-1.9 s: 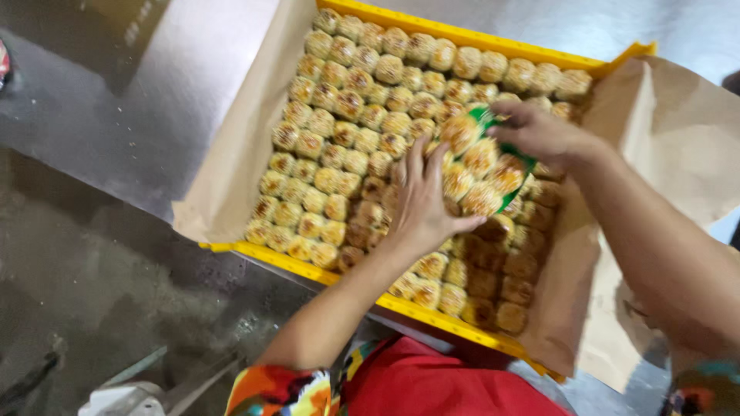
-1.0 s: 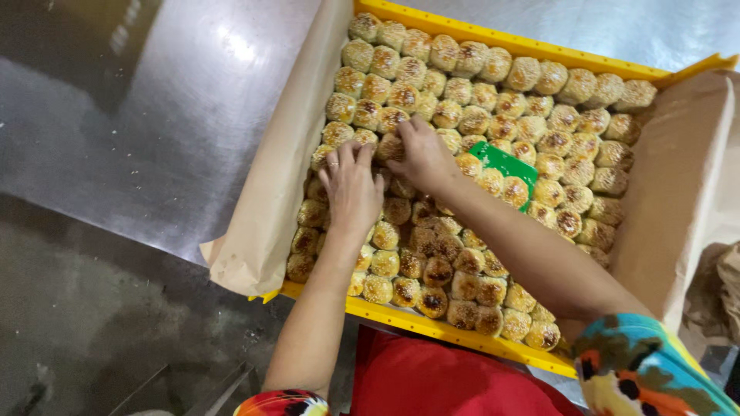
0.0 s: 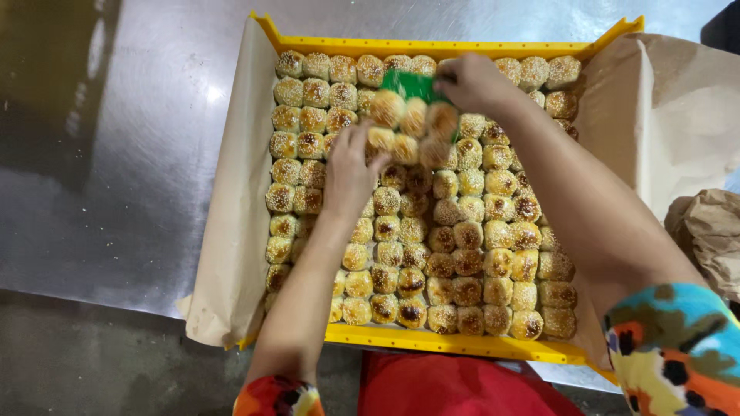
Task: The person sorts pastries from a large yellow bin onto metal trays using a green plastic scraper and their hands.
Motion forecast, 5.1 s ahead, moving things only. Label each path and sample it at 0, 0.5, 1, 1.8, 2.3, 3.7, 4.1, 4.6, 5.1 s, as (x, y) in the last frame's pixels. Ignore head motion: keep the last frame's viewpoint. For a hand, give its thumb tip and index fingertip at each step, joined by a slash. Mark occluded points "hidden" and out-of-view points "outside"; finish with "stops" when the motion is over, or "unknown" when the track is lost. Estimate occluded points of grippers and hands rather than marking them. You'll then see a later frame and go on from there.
green plastic scraper: (416, 95) (468, 87) (453, 64) outside outside outside outside (585, 186) (564, 157)
cluster of sesame pastries: (410, 131) (399, 107) (402, 104) hidden hidden hidden hidden hidden hidden
cluster of six sesame pastries: hidden hidden hidden outside outside outside outside (562, 147) (486, 122)
left hand: (389, 160)/(374, 119) (374, 141)/(397, 82) (377, 143)/(390, 74) outside outside outside outside (540, 182)/(537, 134) (465, 158)/(467, 88)
right hand: (434, 87)/(434, 85) (491, 105)/(475, 106) (472, 87)/(456, 85) outside outside outside outside (573, 188)/(590, 170) (575, 178)/(566, 175)

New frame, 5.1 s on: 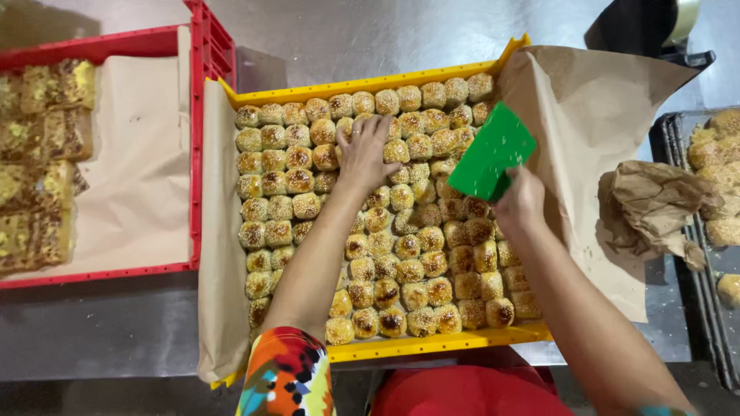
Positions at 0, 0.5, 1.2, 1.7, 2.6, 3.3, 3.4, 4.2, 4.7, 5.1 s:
green plastic scraper: (493, 153) (452, 115) outside outside outside (570, 216) (544, 189) (481, 113) (551, 113) (576, 113)
cluster of six sesame pastries: (419, 136) (402, 134) stops
cluster of four sesame pastries: (734, 216) (734, 216) (734, 216) (734, 216) outside (567, 183) (528, 156) (439, 126) (491, 129) (491, 129)
left hand: (402, 173)/(387, 112) (392, 166)/(386, 111) (672, 159)/(691, 105) (719, 195)/(717, 125) outside/(736, 188) (536, 230)/(519, 153) (509, 208)/(493, 137) (431, 151)/(446, 144) (317, 183)/(298, 161) (376, 193)/(351, 161)
right hand: (509, 169)/(503, 167) (470, 124)/(461, 125) outside outside outside (581, 191)/(566, 175) (558, 163)/(556, 144) (500, 108)/(495, 103) (573, 120)/(550, 101) (600, 123)/(578, 112)

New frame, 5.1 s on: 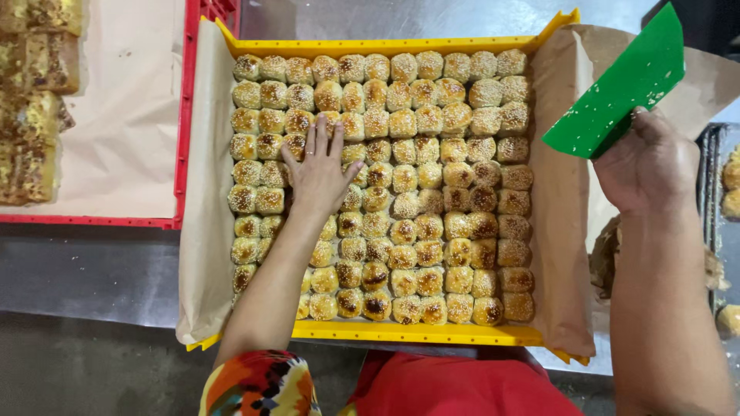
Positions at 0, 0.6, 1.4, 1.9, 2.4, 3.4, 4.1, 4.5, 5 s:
green plastic scraper: (619, 90) (705, 123) outside outside outside outside outside (464, 187) (449, 195)
block of sesame pastries: (732, 183) (732, 183) (732, 183) (732, 183) outside outside outside (425, 190) (364, 195)
left hand: (365, 161)/(341, 120) (457, 173)/(436, 122) (429, 155)/(409, 95) outside outside outside outside (453, 241)/(379, 196) (332, 231)/(337, 169)
right hand: (646, 106)/(621, 89) (722, 145)/(704, 123) outside outside outside outside outside (459, 160)/(451, 151) (383, 227)/(388, 165)

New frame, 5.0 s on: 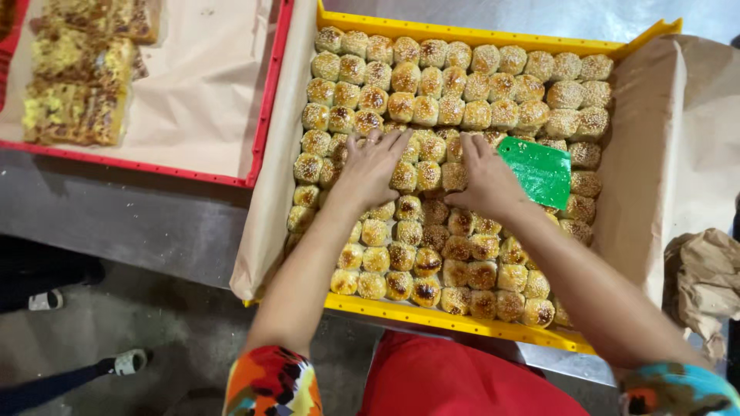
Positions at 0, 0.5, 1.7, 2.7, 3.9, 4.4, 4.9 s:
green plastic scraper: (535, 172) (535, 172) (691, 203) outside outside outside outside
pair of sesame pastries: hidden hidden outside outside (537, 181) (540, 189) hidden
single round sesame pastry: outside outside outside outside outside outside (739, 304)
left hand: (391, 197)/(409, 128) (401, 191)/(413, 111) (436, 209)/(434, 146) outside (530, 221)/(556, 154) (558, 231)/(563, 169) outside
right hand: (447, 200)/(465, 132) (445, 185)/(480, 133) (675, 209)/(697, 187) outside outside outside outside

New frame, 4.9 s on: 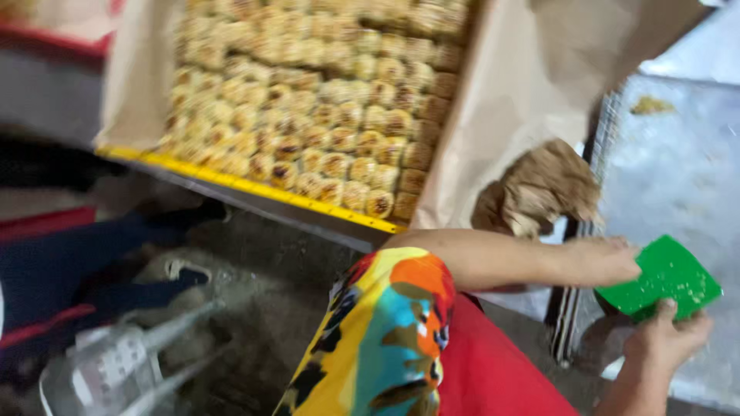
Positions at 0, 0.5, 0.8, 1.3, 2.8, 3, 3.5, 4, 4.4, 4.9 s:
green plastic scraper: (659, 281) (645, 254) (628, 269) (714, 322) outside stops
crumpled brown paper: (546, 191) (546, 191) (546, 191) (546, 191) (723, 259) outside outside outside outside (736, 383)
single round sesame pastry: (518, 190) (382, 99) (243, 82) hidden hidden hidden hidden hidden hidden hidden
left hand: (622, 280)/(622, 276) (382, 124)/(396, 83) (257, 99)/(255, 68) (291, 97)/(279, 42) outside outside outside outside outside outside
right hand: (662, 296)/(685, 289) (648, 275)/(668, 264) (635, 291)/(658, 282) (712, 351)/(738, 344) outside outside outside outside outside outside

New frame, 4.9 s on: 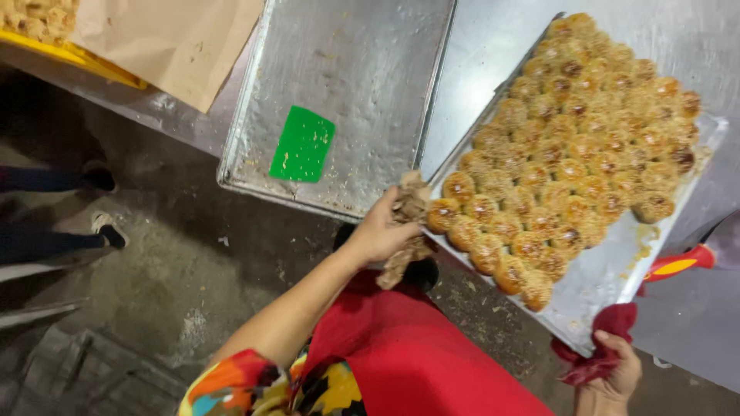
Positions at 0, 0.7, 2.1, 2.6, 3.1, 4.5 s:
green plastic scraper: (302, 144) (311, 93) (454, 162) (457, 260) (457, 177) (484, 191)
crumpled brown paper: (408, 222) (294, 153) (364, 195) (402, 227) (402, 167) (393, 233)
red cloth: (599, 344) (570, 320) outside outside outside outside
metal spatula with red and yellow handle: (701, 254) (701, 254) (701, 254) (542, 281) (533, 181) (634, 200)
metal tray of golden-brown pastries: (572, 173) (550, 130) (695, 319) stops
left hand: (421, 226)/(410, 189) (299, 129)/(294, 102) (411, 193)/(430, 152) (431, 251)/(457, 224) (436, 176)/(438, 157) (443, 228)/(452, 195)
right hand: (605, 338)/(602, 306) (561, 315)/(579, 301) outside outside outside outside

